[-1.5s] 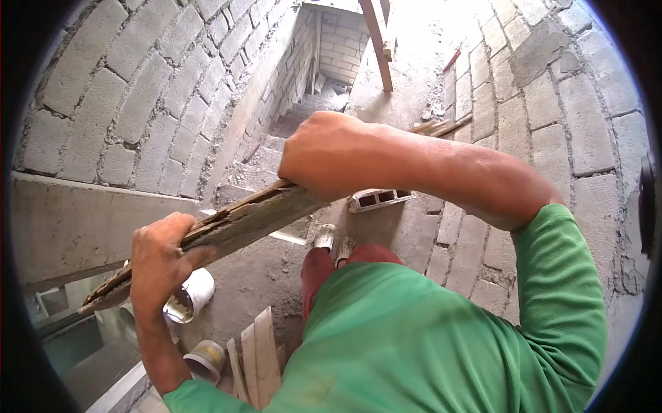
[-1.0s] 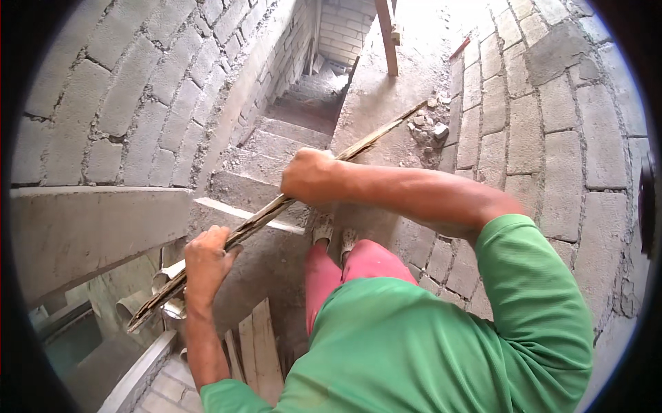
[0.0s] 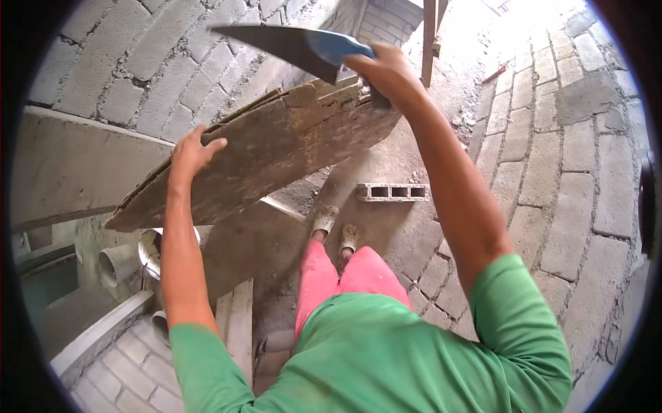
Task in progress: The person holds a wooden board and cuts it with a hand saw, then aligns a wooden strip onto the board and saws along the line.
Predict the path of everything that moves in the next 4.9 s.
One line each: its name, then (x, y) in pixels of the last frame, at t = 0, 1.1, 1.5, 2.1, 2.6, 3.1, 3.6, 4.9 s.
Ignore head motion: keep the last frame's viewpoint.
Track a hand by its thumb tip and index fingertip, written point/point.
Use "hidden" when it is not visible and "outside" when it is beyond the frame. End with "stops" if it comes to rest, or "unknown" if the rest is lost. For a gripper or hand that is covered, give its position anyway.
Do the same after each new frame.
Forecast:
large weathered plywood board: (274, 150) (269, 132) (268, 130) (261, 121) (258, 127) (262, 127) (264, 129) (277, 132)
hand saw with blue handle: (308, 50) (304, 118) (290, 97) (280, 81) (290, 108) (284, 86) (331, 151) (345, 140)
left hand: (222, 142)/(201, 125) (263, 71)/(249, 79) (270, 74)/(258, 70) (265, 66)/(254, 64) (266, 67)/(252, 67) (274, 71)/(260, 69) (266, 61)/(253, 61) (271, 79)/(251, 71)
right hand: (349, 60)/(359, 65) (326, 174)/(333, 149) (306, 143)/(314, 122) (298, 125)/(301, 106) (308, 155)/(313, 135) (294, 129)/(304, 112) (359, 218)/(369, 188) (366, 203)/(373, 178)

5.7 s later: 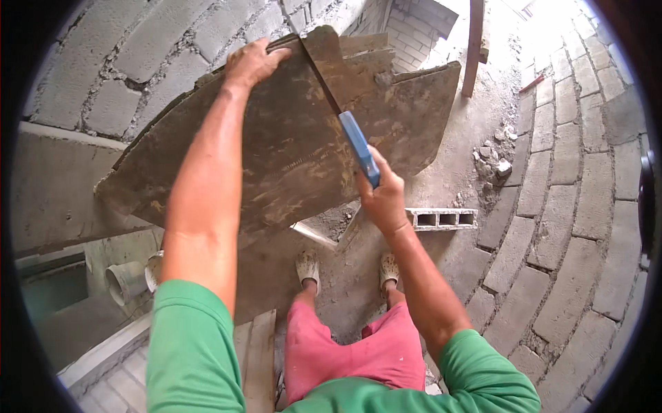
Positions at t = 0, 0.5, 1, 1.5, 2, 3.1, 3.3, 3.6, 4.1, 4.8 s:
large weathered plywood board: (295, 139) (289, 140) (282, 142) (288, 155) (290, 145) (293, 137) (299, 135) (292, 133) (287, 133) (311, 142)
hand saw with blue handle: (339, 114) (324, 105) (342, 154) (302, 63) (346, 152) (350, 145) (318, 70) (347, 147) (338, 142) (414, 263)
left hand: (288, 50)/(268, 48) (276, 54)/(257, 51) (273, 57)/(253, 56) (302, 35)/(276, 39) (304, 49)/(259, 35) (308, 44)/(276, 40) (316, 38)/(286, 33) (303, 43)/(274, 39) (298, 41)/(268, 40) (309, 37)/(280, 36)
right hand: (362, 177)/(369, 149) (352, 174)/(356, 143) (366, 207)/(373, 178) (313, 119)/(326, 103) (381, 227)/(381, 198) (385, 214)/(384, 189) (332, 115)/(337, 101) (376, 209)/(378, 186) (363, 205)/(368, 176) (441, 349)/(455, 307)

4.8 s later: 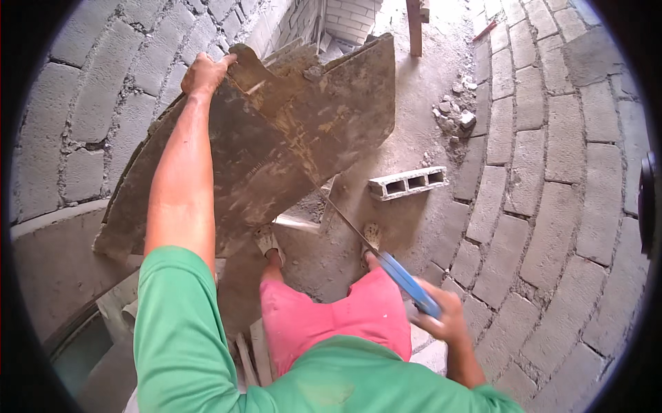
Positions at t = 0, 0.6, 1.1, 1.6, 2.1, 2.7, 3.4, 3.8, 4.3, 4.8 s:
large weathered plywood board: (264, 153) (253, 168) (232, 181) (235, 183) (253, 158) (243, 152) (245, 150) (237, 151) (242, 147) (234, 155)
hand saw with blue handle: (370, 248) (355, 67) (221, 28) (282, 7) (429, 59) (290, 153) (242, 74) (249, 92) (251, 95) (242, 106)
left hand: (235, 57)/(210, 63) (234, 101)/(224, 93) (236, 118)/(221, 109) (244, 125)/(229, 114) (223, 104)/(211, 86) (222, 90)/(208, 75) (231, 88)/(217, 72) (226, 90)/(214, 74) (227, 86)/(213, 72) (224, 92)/(211, 74)
right hand: (408, 319)/(416, 281) (329, 136)/(348, 127) (226, 65)/(247, 59) (288, 30)/(308, 26) (438, 111)/(437, 122) (313, 197)/(318, 195) (262, 109)/(274, 110) (275, 141)/(285, 143) (282, 139)/(290, 142) (283, 152)/(295, 150)

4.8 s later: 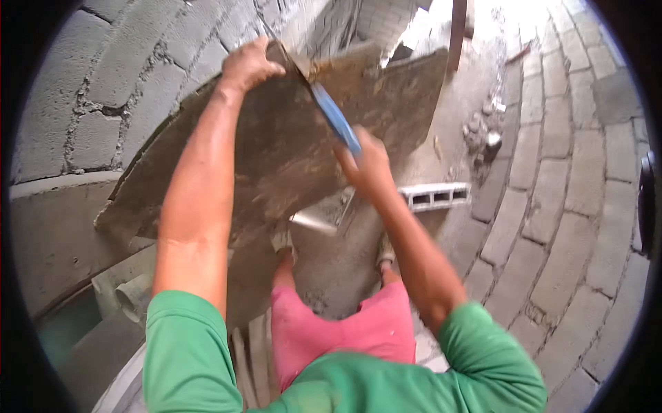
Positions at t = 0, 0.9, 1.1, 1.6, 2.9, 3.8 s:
large weathered plywood board: (284, 139) (292, 139) (280, 137) (276, 134) (289, 138) (297, 132)
hand saw with blue handle: (310, 87) (319, 89) (355, 158) (365, 181) (323, 105) (332, 98)
left hand: (287, 67)/(274, 45) (286, 63)/(274, 41) (280, 65)/(264, 43) (272, 62)/(258, 40) (278, 59)/(265, 40) (296, 41)/(266, 44)
right hand: (349, 146)/(360, 147) (349, 155)/(358, 156) (375, 209)/(384, 206) (382, 227)/(388, 221) (346, 163)/(354, 159) (347, 156)/(359, 158)

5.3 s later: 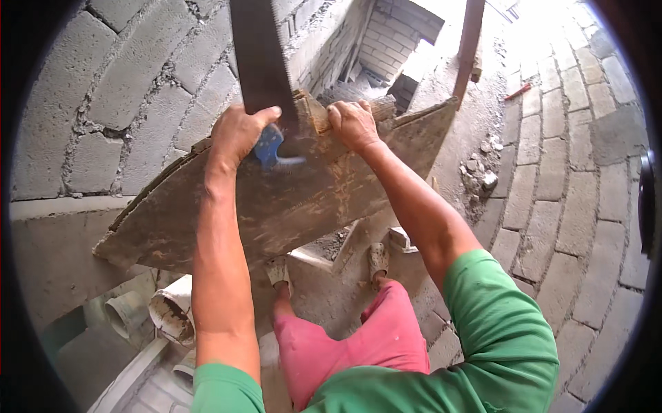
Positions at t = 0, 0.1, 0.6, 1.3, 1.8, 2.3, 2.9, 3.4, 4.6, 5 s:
large weathered plywood board: (295, 184) (282, 187) (276, 195) (290, 189) (285, 200) (286, 194) (296, 192) (291, 192) (293, 186) (292, 182)
hand saw with blue handle: (267, 93) (257, 106) (269, 106) (255, 98) (257, 104) (260, 93) (258, 85) (314, 139) (312, 133) (320, 143)
broken plywood strip: (367, 109) (354, 109) (351, 125) (332, 125) (331, 139) (339, 178) (457, 205) stops
left hand: (268, 113)/(258, 120) (268, 108)/(253, 113) (277, 106)/(259, 111) (266, 101)/(247, 105) (266, 107)/(241, 115) (260, 102)/(242, 107) (262, 83)/(256, 107) (270, 104)/(241, 94) (273, 98)/(245, 89) (269, 96)/(240, 86)
right hand: (321, 110)/(325, 109) (310, 105)/(319, 115) (303, 106)/(312, 108) (393, 116)/(401, 110) (305, 135)/(325, 131) (345, 169)/(356, 176) (255, 177)/(265, 136) (329, 187)/(335, 167) (329, 180)/(333, 161) (336, 194)/(339, 174)

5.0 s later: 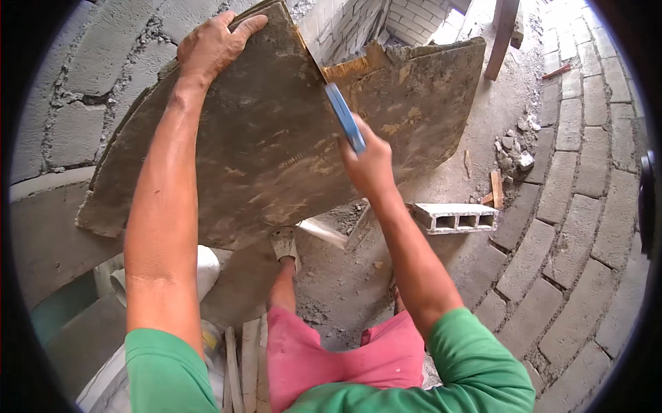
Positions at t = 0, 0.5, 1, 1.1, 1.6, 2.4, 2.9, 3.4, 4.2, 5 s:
large weathered plywood board: (288, 134) (285, 133) (282, 139) (284, 134) (292, 129) (315, 141) (307, 133) (281, 132) (281, 133) (318, 145)
hand saw with blue handle: (327, 85) (335, 110) (353, 161) (375, 203) (365, 191) (320, 64) (316, 68) (331, 89) (331, 124) (322, 105)
left hand: (256, 23)/(225, 19) (254, 23)/(227, 21) (248, 24)/(217, 20) (245, 23)/(213, 17) (245, 22)/(220, 27) (258, 20)/(232, 26) (253, 18)/(231, 25) (257, 15)/(228, 19) (245, 26)/(222, 28) (390, 47)/(364, 23)
right hand: (347, 153)/(352, 126) (354, 169)/(361, 140) (379, 217)/(376, 203) (392, 243)/(389, 238) (380, 232)/(383, 229) (330, 121)/(340, 130) (339, 123)/(349, 134) (359, 149)/(364, 157) (358, 184)/(363, 190) (317, 126)/(330, 136)

